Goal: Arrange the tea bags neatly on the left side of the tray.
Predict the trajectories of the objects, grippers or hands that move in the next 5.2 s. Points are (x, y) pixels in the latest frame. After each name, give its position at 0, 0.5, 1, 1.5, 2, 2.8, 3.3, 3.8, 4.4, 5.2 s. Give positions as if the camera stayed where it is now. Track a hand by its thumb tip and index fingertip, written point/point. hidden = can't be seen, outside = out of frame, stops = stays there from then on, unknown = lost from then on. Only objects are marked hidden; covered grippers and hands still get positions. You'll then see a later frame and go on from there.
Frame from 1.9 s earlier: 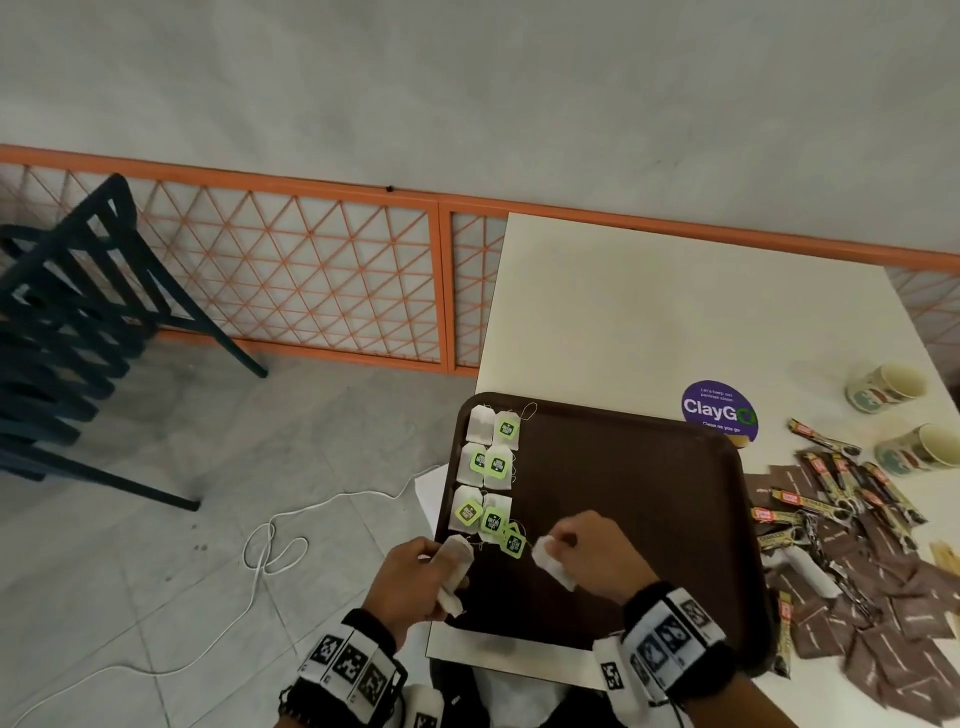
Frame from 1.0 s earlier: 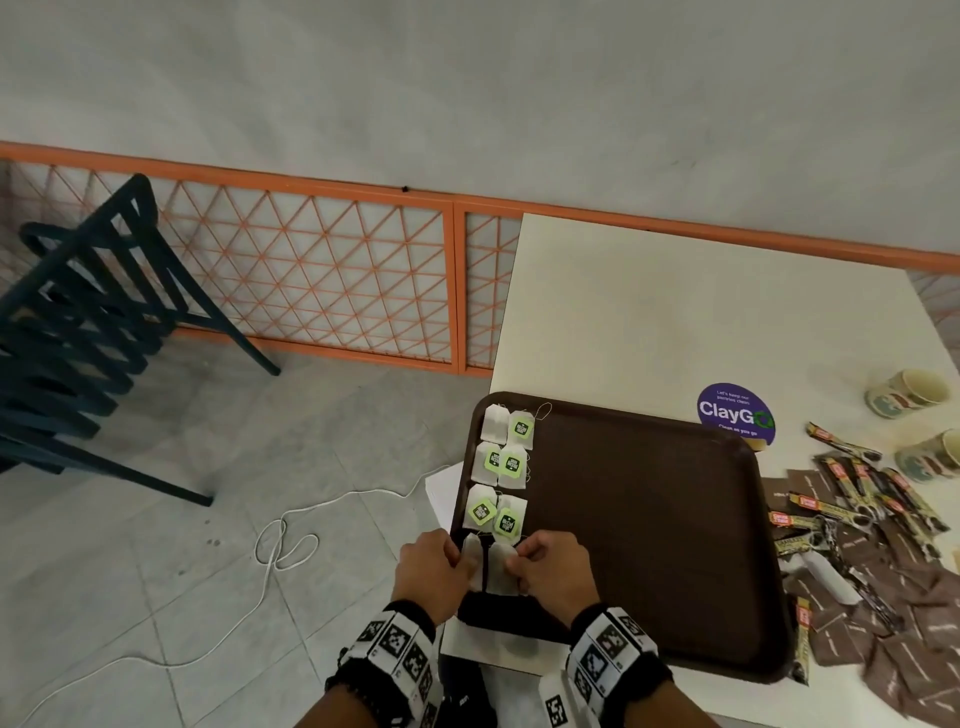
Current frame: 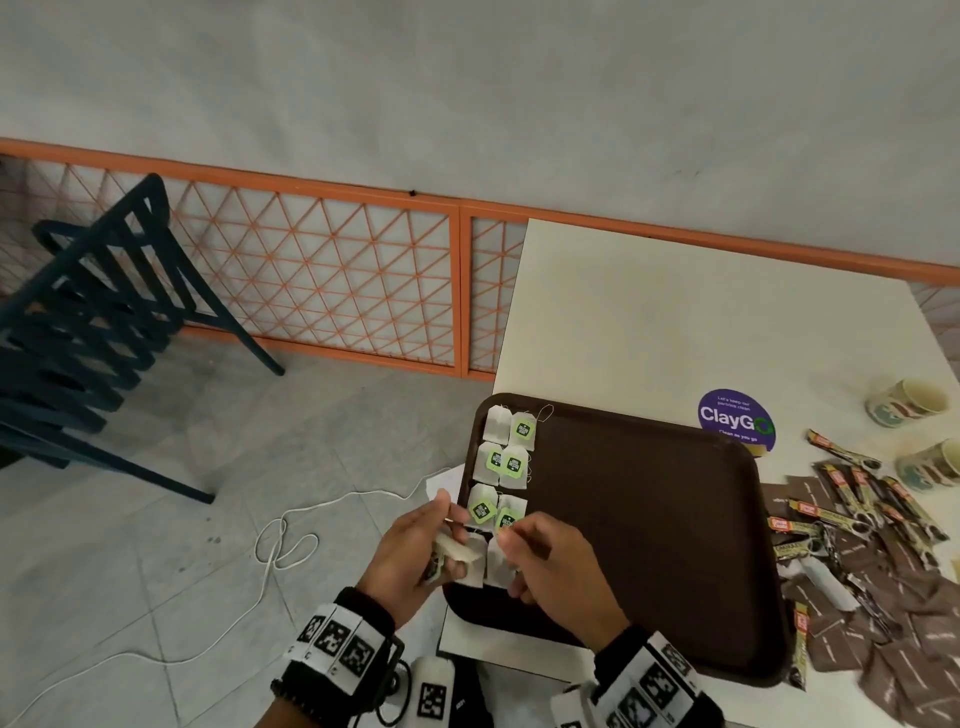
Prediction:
white tea bag with green tag: (474, 567) (474, 567) (474, 567) (474, 567) (474, 567) (476, 564) (477, 562) (476, 560) (476, 536) (475, 540)
white tea bag with green tag: (498, 564) (498, 564) (498, 564) (499, 560) (500, 556) (504, 565) (504, 565) (504, 556) (503, 545) (507, 542)
white tea bag with green tag: (454, 549) (525, 520) (551, 520) (477, 560) (458, 585) hidden hidden hidden hidden (486, 473)
left hand: (446, 494)/(469, 523) (513, 539)/(513, 512) (485, 557)/(481, 555) (467, 560)/(464, 562) (456, 583)/(450, 591) (474, 549)/(477, 523) (455, 559)/(469, 535) (445, 566)/(468, 548) (452, 574)/(465, 549) (490, 488)/(485, 450)
right hand: (498, 531)/(505, 544) (534, 517)/(543, 497) (548, 521)/(539, 518) (481, 579)/(486, 561) (508, 570)/(512, 573) (512, 498)/(513, 488) (504, 516)/(509, 502) (508, 545)/(505, 527) (503, 558)/(494, 534) (491, 481)/(479, 492)

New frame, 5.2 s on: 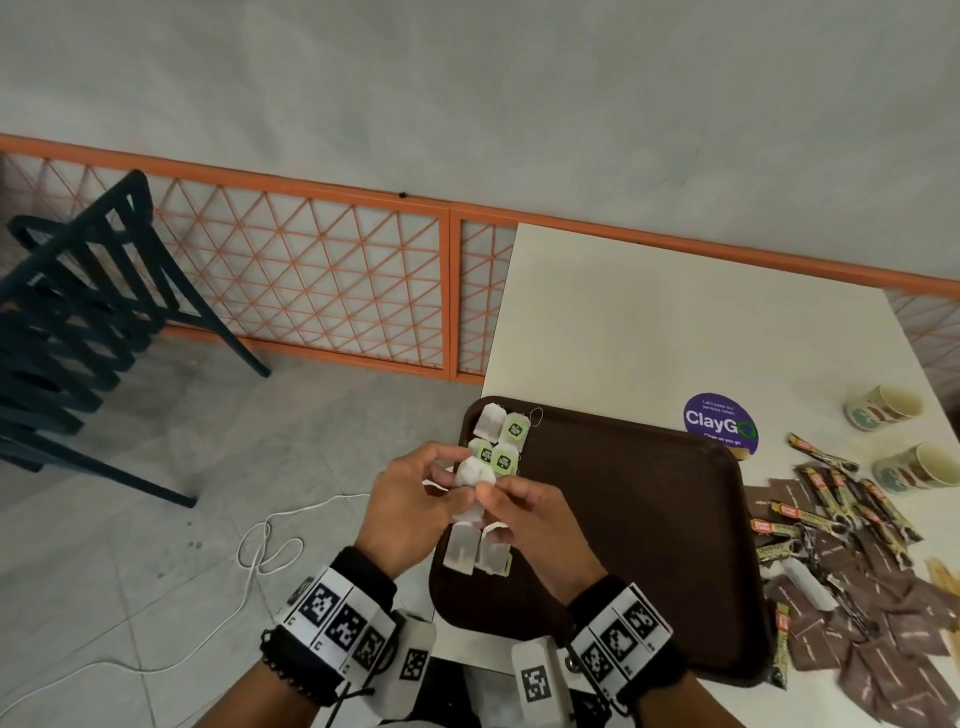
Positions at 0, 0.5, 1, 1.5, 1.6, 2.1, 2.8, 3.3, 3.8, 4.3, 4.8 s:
white tea bag with green tag: (474, 477) (474, 465) (470, 505) (462, 556) (460, 565) (462, 585) (470, 578) stops
white tea bag with green tag: (809, 584) (809, 584) (809, 584) (809, 584) (809, 584) (809, 584) (816, 573) (936, 585) outside (794, 418) (597, 479)
left hand: (478, 492)/(474, 454) (476, 460)/(479, 460) (471, 508)/(465, 503) (458, 545)/(456, 555) (451, 555)/(454, 568) (431, 559)/(427, 560) (629, 572)/(625, 578) (775, 567)/(787, 577) outside (770, 400)/(762, 403) (592, 464)/(597, 471)
right hand: (479, 485)/(468, 496) (480, 506)/(458, 502) (518, 497)/(506, 490) (470, 553)/(468, 556) (469, 562)/(467, 567) (467, 585)/(475, 590) (795, 583)/(805, 585) (891, 570)/(896, 582) outside (821, 512)/(779, 522) (568, 518)/(552, 525)

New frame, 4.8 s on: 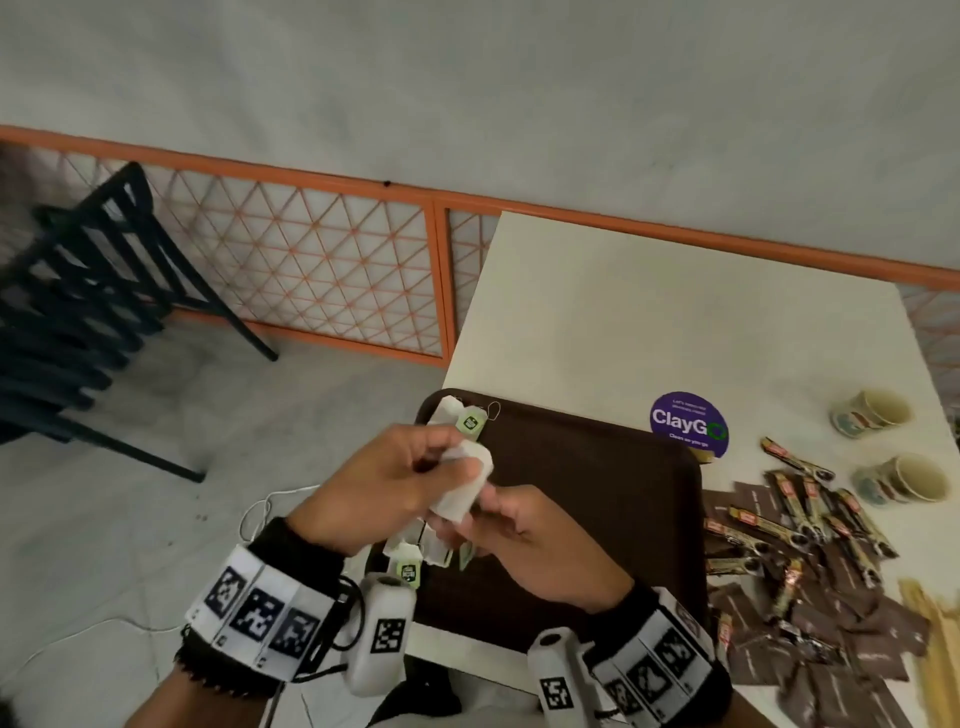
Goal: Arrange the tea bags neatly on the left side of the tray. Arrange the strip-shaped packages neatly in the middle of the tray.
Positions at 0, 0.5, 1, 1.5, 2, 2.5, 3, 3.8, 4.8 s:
white tea bag with green tag: (462, 480) (378, 511) (418, 567) (410, 613) (448, 579) (425, 573) stops
bunch of coffee stick packets: hidden hidden hidden hidden hidden hidden hidden (766, 543) (784, 523)
left hand: (476, 463)/(485, 471) (395, 497)/(407, 500) (423, 554)/(441, 553) (412, 611)/(426, 603) (413, 577)/(426, 565) (402, 621)/(406, 588) (400, 616)/(419, 572) (752, 566)/(745, 562) (755, 515)/(757, 504)
right hand: (458, 516)/(447, 521) (495, 552)/(475, 570) (416, 553)/(433, 555) (400, 633)/(423, 618) (448, 582)/(454, 586) (428, 577)/(428, 579) (429, 586)/(437, 582) (782, 651)/(782, 604) (767, 601)/(765, 573)

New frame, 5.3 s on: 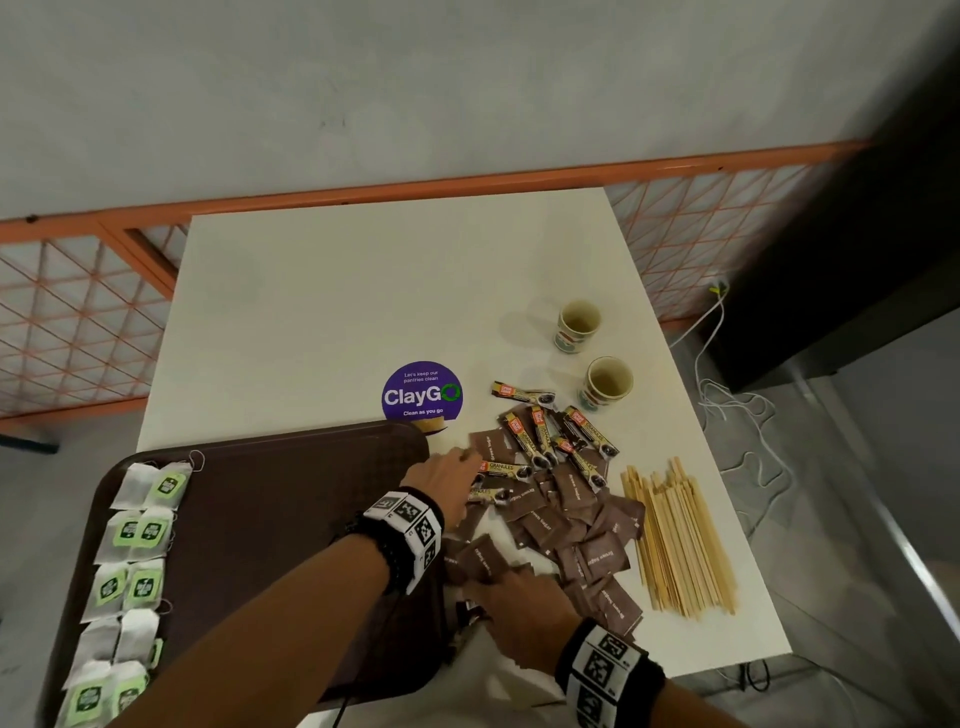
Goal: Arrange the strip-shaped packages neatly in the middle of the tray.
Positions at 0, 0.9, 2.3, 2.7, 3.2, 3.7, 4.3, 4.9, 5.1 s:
bunch of coffee stick packets: (495, 474) (508, 446) (224, 550) (222, 535) (171, 595) (131, 615) (48, 607) (20, 597) (12, 587)
brown and yellow coffee stick packet: hidden hidden hidden hidden hidden (232, 553) (248, 505) (241, 462) (193, 470)
left hand: (463, 503)/(476, 459) (504, 451)/(496, 436) (246, 531)/(262, 537) (234, 518)/(241, 518) (193, 561)/(198, 578) (169, 592)/(169, 603) (89, 569)/(97, 567) (49, 556)/(64, 560) (37, 538)/(55, 541)
right hand: (490, 608)/(463, 583) (590, 468)/(605, 477) (205, 590)/(220, 548) (244, 540)/(231, 570) (185, 601)/(203, 596) (206, 538)/(210, 541) (239, 510)/(235, 506) (220, 473)/(221, 459) (150, 478)/(172, 476)

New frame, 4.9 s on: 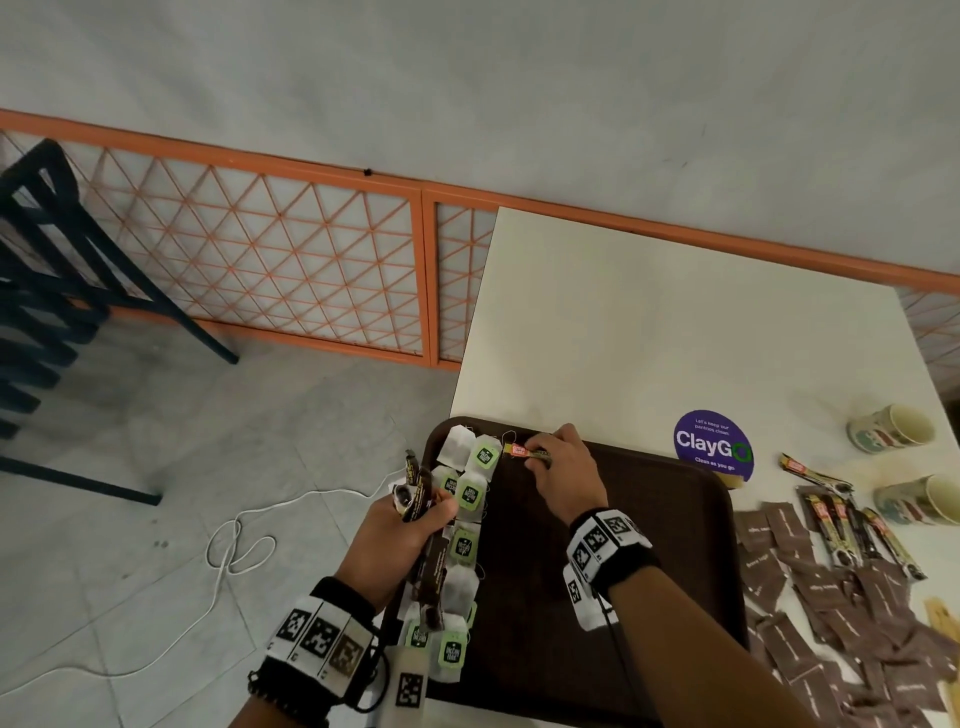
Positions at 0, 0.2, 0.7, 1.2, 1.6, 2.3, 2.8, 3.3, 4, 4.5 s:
bunch of coffee stick packets: (425, 528) (428, 518) (462, 514) (480, 524) (420, 538) (422, 530) (433, 473) (415, 508) (439, 516) (458, 514)
brown and yellow coffee stick packet: hidden hidden (533, 512) (557, 531) (537, 489) (518, 469) (532, 473) stops
brown and yellow coffee stick packet: hidden hidden hidden hidden hidden hidden (508, 512) (538, 520) (537, 508) (537, 497)
left hand: (454, 500)/(456, 506) (455, 481)/(458, 487) (491, 473)/(492, 487) (517, 512)/(506, 505) (458, 517)/(448, 521) (454, 498)/(446, 508) (469, 464)/(460, 476) (454, 506)/(441, 523) (439, 470)/(470, 509) (483, 501)/(497, 533)
right hand: (531, 461)/(528, 446) (519, 453)/(527, 455) (527, 524)/(521, 509) (574, 543)/(566, 513) (556, 493)/(568, 488) (526, 473)/(522, 461) (516, 534)/(509, 550) (544, 531)/(543, 515) (464, 527)/(477, 514) (525, 551)/(515, 542)

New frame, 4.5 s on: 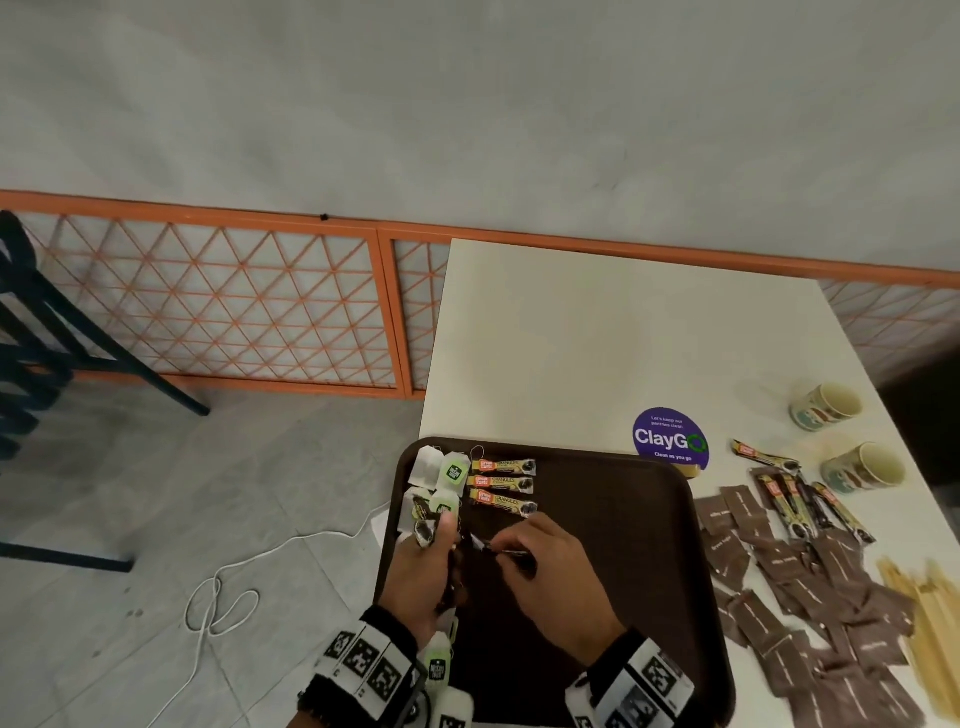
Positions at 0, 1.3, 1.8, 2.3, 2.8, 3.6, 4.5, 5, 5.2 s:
bunch of coffee stick packets: (429, 528) (395, 536) (398, 536) (400, 541) (426, 547) (433, 544) (388, 550) (385, 563) (413, 549)
brown and yellow coffee stick packet: (499, 549) (457, 550) (504, 554) (487, 534) (472, 517) (487, 523) stops
brown and yellow coffee stick packet: hidden hidden hidden hidden hidden (488, 556) (491, 555) (474, 538) (513, 540)
left hand: (452, 513)/(468, 543) (432, 531)/(435, 550) (432, 535)/(437, 552) (439, 553)/(442, 569) (467, 564)/(462, 574) (469, 558)/(472, 540) (427, 550)/(431, 559) (392, 511)/(414, 547) (407, 493)/(446, 517)
right hand: (495, 555)/(485, 548) (513, 502)/(499, 502) (523, 553)/(525, 551) (504, 530)/(496, 529) (474, 509)/(480, 509) (520, 553)/(513, 537) (503, 553)/(498, 554) (480, 524)/(481, 525) (425, 565)/(428, 570)

